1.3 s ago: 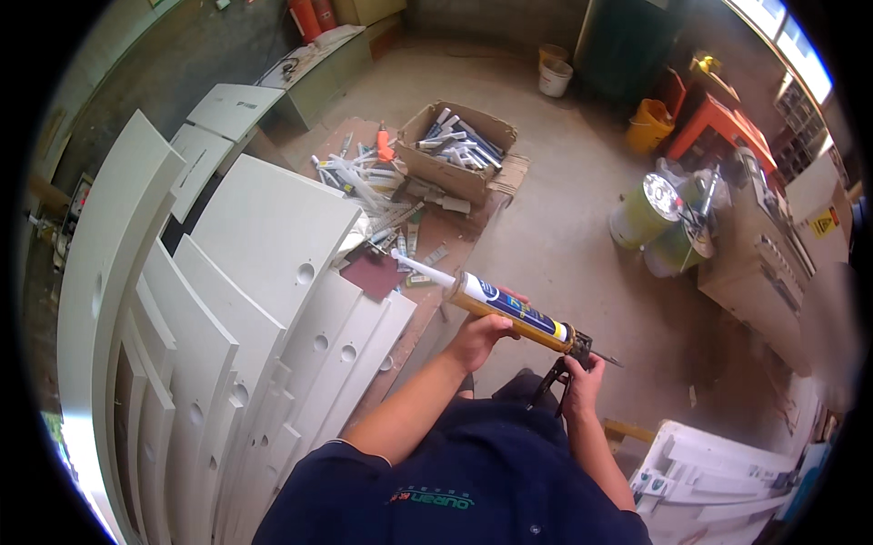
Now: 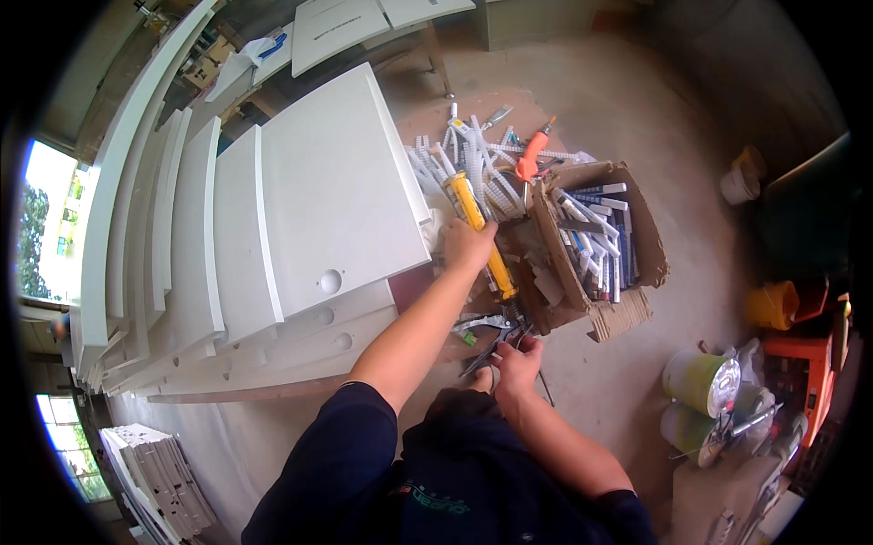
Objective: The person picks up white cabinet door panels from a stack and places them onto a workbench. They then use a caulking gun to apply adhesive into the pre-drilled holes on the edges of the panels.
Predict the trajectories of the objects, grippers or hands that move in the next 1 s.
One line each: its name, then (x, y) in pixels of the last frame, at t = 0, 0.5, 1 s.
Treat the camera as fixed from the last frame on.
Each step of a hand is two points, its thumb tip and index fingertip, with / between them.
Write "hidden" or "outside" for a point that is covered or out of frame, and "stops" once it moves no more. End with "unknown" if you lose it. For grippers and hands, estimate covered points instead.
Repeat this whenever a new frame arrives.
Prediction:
left hand: (492, 224)/(463, 226) (494, 277)/(465, 252) (538, 351)/(519, 333)
right hand: (501, 340)/(518, 336) (500, 351)/(508, 334) (641, 377)/(626, 368)

